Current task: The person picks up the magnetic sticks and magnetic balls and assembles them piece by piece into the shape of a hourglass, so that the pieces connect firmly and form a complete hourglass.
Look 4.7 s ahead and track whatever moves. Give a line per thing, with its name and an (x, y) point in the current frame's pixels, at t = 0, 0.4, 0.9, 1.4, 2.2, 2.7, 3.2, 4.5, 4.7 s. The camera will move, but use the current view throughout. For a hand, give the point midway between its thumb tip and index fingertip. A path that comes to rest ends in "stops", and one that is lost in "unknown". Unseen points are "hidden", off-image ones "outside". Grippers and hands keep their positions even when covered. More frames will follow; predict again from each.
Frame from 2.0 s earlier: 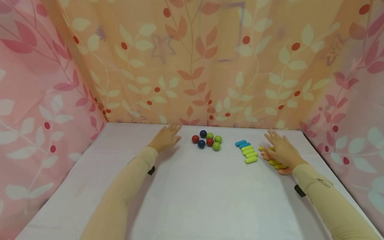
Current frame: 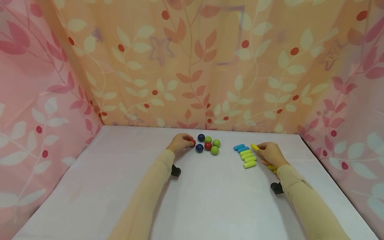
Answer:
red magnetic ball: (193, 143) (185, 146) (186, 155) (195, 161) (197, 162) (196, 170) (194, 178) (192, 172) (193, 173)
yellow curved magnetic stick: (256, 149) (249, 147) (220, 159) (210, 164) (208, 163) (207, 164) (203, 169) (198, 160) (199, 162)
green magnetic ball: (214, 151) (214, 151) (214, 151) (214, 151) (214, 151) (214, 151) (214, 151) (213, 158) (212, 162)
left hand: (193, 142) (185, 145) (187, 155) (194, 160) (195, 162) (195, 166) (199, 170) (195, 163) (196, 163)
right hand: (257, 149) (249, 146) (222, 158) (211, 162) (210, 165) (211, 164) (208, 166) (213, 158) (212, 161)

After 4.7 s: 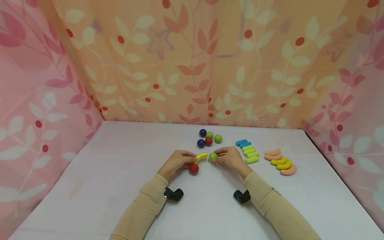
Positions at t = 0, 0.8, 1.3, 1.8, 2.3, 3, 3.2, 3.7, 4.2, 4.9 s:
peach curved magnetic stick: (272, 153) (272, 153) (272, 153) (272, 153) (272, 152) (269, 149) (264, 147) (240, 157) (226, 160) (220, 158)
right hand: (213, 157) (226, 152) (266, 143) (274, 148) (274, 150) (267, 147) (263, 145) (238, 154) (224, 158) (219, 158)

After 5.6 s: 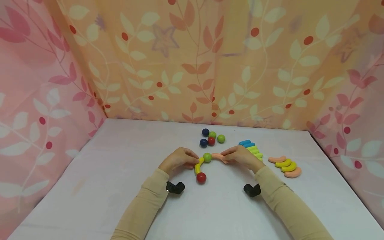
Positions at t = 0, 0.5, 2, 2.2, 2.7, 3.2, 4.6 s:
red magnetic ball: (201, 178) (204, 181) (210, 188) (211, 187) (213, 186) (213, 185) (216, 183)
yellow curved magnetic stick: (198, 165) (196, 171) (198, 183) (199, 182) (199, 181) stops
green magnetic ball: (207, 157) (203, 159) (195, 168) stops
peach curved magnetic stick: (220, 157) (214, 155) (202, 158) stops
green magnetic ball: (221, 139) (221, 139) (221, 139) (221, 139) (220, 139) (221, 150) (213, 155)
right hand: (221, 157) (217, 155) (224, 138) (224, 137) (221, 137) (221, 148) (217, 168)

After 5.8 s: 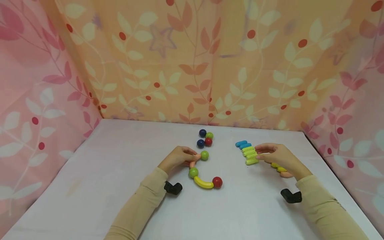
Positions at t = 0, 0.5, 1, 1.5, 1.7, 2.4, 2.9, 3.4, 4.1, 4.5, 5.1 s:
red magnetic ball: (217, 182) (217, 182) (217, 182) (217, 182) (217, 182) (217, 184) (217, 185) (216, 183) (221, 170) (218, 165) (213, 159)
yellow curved magnetic stick: (203, 184) (203, 184) (203, 184) (203, 184) (203, 184) (203, 186) (203, 186) (202, 185) (215, 182) (216, 179) (218, 172)
green magnetic ball: (193, 173) (193, 173) (193, 173) (193, 173) (193, 173) (193, 174) (193, 174) (192, 174) (201, 182) (204, 183) (209, 180)
peach curved magnetic stick: (194, 160) (194, 160) (194, 160) (194, 161) (195, 160) (194, 160) (194, 160) (193, 161) (191, 174) (192, 175) (196, 176)
green magnetic ball: (204, 155) (205, 156) (204, 155) (204, 156) (204, 156) (205, 156) (205, 156) (203, 156) (193, 162) stops
peach curved magnetic stick: (273, 160) (273, 160) (272, 160) (270, 159) (267, 153) (223, 159) (218, 158) (215, 158) (203, 155) stops
left hand: (197, 158) (197, 158) (197, 158) (197, 158) (197, 158) (197, 158) (198, 158) (195, 159) (190, 160) (199, 156) (198, 158)
right hand: (255, 152) (271, 153) (268, 158) (267, 158) (263, 151) (220, 154) (216, 153) (219, 153) (222, 171) (218, 168) (214, 161)

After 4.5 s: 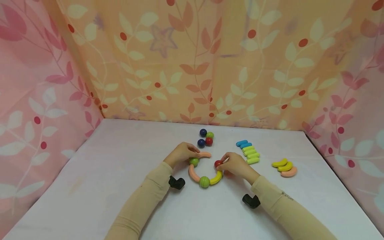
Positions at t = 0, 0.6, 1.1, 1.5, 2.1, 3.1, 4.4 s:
red magnetic ball: (218, 165) (214, 159) (213, 157) (209, 154) stops
yellow curved magnetic stick: (217, 178) (218, 172) (220, 168) (218, 163) stops
green magnetic ball: (205, 182) (210, 180) (215, 178) (217, 175) stops
peach curved magnetic stick: (193, 174) (196, 176) (201, 178) (202, 177) stops
short blue magnetic stick: (242, 143) (242, 143) (242, 143) (242, 143) hidden (240, 143) (218, 142)
right hand: (219, 167) (214, 160) (217, 165) (216, 160) (229, 146) (242, 141) (219, 144)

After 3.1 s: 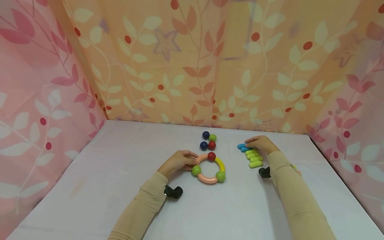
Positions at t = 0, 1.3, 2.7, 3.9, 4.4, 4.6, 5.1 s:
short blue magnetic stick: (242, 145) (221, 144) (213, 152) stops
short blue magnetic stick: (245, 149) (245, 149) (245, 149) (243, 149) (240, 146) (236, 146) (223, 161)
right hand: (245, 144) (221, 147) (218, 161) (243, 148) (240, 148) (236, 148) (223, 161)

